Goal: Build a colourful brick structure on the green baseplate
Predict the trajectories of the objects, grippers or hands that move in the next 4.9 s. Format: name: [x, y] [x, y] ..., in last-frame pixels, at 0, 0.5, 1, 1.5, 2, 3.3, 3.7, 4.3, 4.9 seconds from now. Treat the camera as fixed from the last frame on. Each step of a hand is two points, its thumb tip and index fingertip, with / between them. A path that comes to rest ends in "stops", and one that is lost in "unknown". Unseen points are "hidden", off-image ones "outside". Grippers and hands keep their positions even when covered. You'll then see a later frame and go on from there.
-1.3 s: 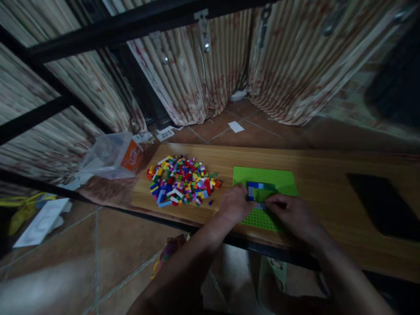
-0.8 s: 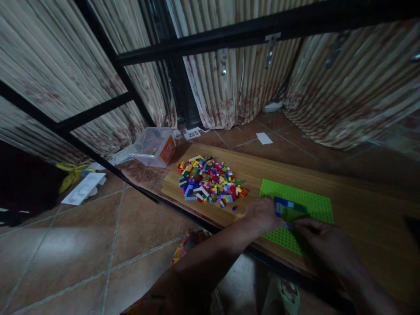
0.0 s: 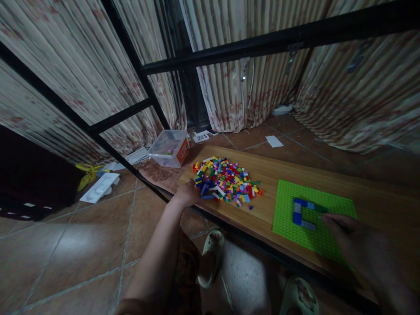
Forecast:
left hand: [203, 203]/[195, 186] [215, 195]/[208, 178] unknown
right hand: [323, 219]/[322, 221] [319, 217]/[318, 220] [317, 217]/[314, 219] [310, 216]/[308, 217] [345, 212]/[338, 213] [330, 229]/[321, 225] [328, 227]/[320, 226] [325, 229]/[319, 226] [348, 228]/[340, 225]

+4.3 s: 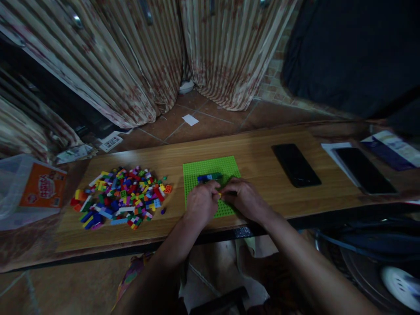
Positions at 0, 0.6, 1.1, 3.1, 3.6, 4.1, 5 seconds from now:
orange brick: hidden hidden hidden hidden hidden [77, 191] [205, 189]
left hand: [216, 196]/[222, 189] [213, 193]/[218, 187] [218, 197]/[222, 199] [127, 181]/[132, 176] [86, 200]/[78, 192] [82, 188]/[81, 180] [213, 193]/[211, 190]
right hand: [224, 197]/[219, 198] [233, 188]/[229, 188] [229, 191]/[226, 195] unknown

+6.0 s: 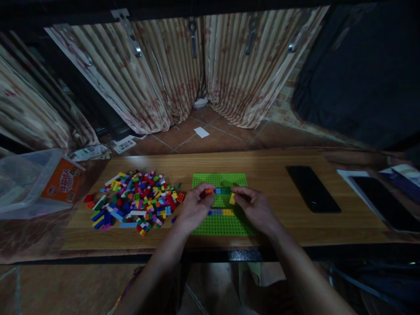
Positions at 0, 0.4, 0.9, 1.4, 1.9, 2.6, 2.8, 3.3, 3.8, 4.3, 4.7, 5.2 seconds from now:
orange brick: [209, 191] [215, 196] hidden hidden hidden hidden hidden hidden hidden [223, 193] [222, 195] [170, 182]
left hand: [215, 194]/[216, 190] [221, 202]/[224, 199] [221, 200]/[227, 201] [225, 199]/[227, 198] [224, 197]/[225, 199] [224, 197]/[225, 196] [225, 196]/[228, 198] [225, 196]/[228, 199] [225, 196]/[227, 201] [223, 181]/[228, 188] [227, 195]/[228, 189] [170, 185]/[178, 176]
right hand: [235, 195]/[230, 191] [232, 194]/[229, 191] [234, 196]/[231, 199] [234, 195]/[231, 198] [234, 195]/[231, 198] [234, 194]/[231, 198] [234, 194]/[230, 198] [234, 194]/[230, 197] [234, 195]/[230, 198] [242, 189]/[237, 193] [236, 192]/[231, 192] [232, 195]/[230, 195]

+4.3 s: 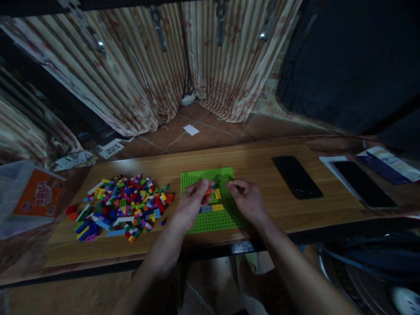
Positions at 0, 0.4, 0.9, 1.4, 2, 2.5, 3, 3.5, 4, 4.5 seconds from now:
orange brick: [209, 191] [210, 193] [157, 185] hidden hidden hidden hidden hidden hidden hidden
small light blue brick: hidden hidden hidden hidden hidden [164, 199] [212, 192] [218, 200] stops
left hand: [208, 179]/[215, 185] [213, 193]/[215, 187] [157, 188]/[165, 178] [135, 206]/[145, 190] [145, 207]/[150, 202] [167, 204]/[166, 201] [208, 199]/[209, 193] [210, 202]/[216, 201] [213, 201]/[219, 201] [213, 199]/[217, 197]
right hand: [229, 185]/[225, 189] [222, 189]/[218, 189] [219, 191]/[217, 192] [214, 194]/[213, 195] [214, 194]/[213, 195] [214, 193]/[211, 193] [215, 195]/[211, 191] [221, 203]/[216, 201] [221, 203]/[216, 202] [224, 199]/[217, 197]

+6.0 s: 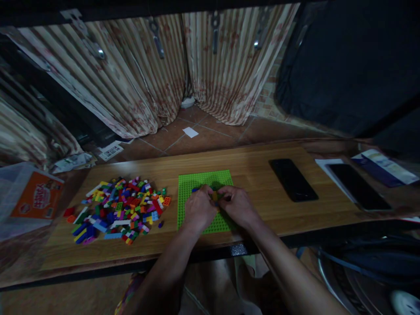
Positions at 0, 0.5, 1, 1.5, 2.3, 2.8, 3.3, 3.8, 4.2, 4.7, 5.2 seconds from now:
left hand: [209, 202]/[213, 195] [194, 190]/[196, 184] [187, 194]/[192, 189] [194, 201]/[196, 191] [221, 222]/[202, 191] [219, 221]/[201, 192] [140, 207]/[142, 196] [139, 208]/[144, 206] [131, 202]/[136, 196] [93, 222]/[101, 205] [101, 221]/[109, 208]
right hand: [223, 201]/[217, 195] [222, 195]/[220, 192] [206, 215]/[204, 186] [210, 211]/[207, 187] [214, 215]/[210, 194] [211, 214]/[209, 192] [211, 208]/[215, 188] [210, 209]/[213, 194] stops

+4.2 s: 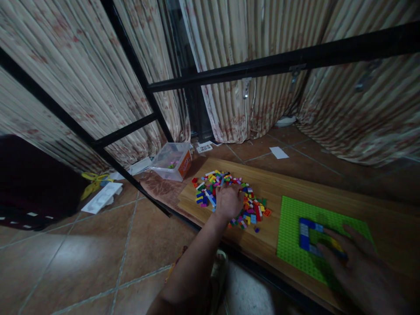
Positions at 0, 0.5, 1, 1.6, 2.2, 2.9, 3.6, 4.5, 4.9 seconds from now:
dark green brick: hidden hidden hidden hidden [222, 180] [301, 215] [309, 222] [301, 216] [302, 218]
small red brick: hidden hidden hidden hidden hidden [313, 223] [358, 229] [319, 226] [319, 226]
left hand: [242, 193]/[242, 190] [209, 192]/[214, 183] [212, 194]/[216, 188] [210, 189]/[214, 181] [233, 187]/[234, 176] [300, 222]/[309, 211] [310, 228]/[319, 221] [300, 221]/[310, 216] [302, 221]/[312, 219]
right hand: [324, 249]/[322, 233] [322, 246]/[322, 233] [321, 246]/[322, 234] [321, 244]/[321, 233] [325, 237]/[323, 225] [321, 223]/[311, 216] [359, 233]/[349, 225] [323, 229]/[317, 224] [328, 230]/[323, 224]

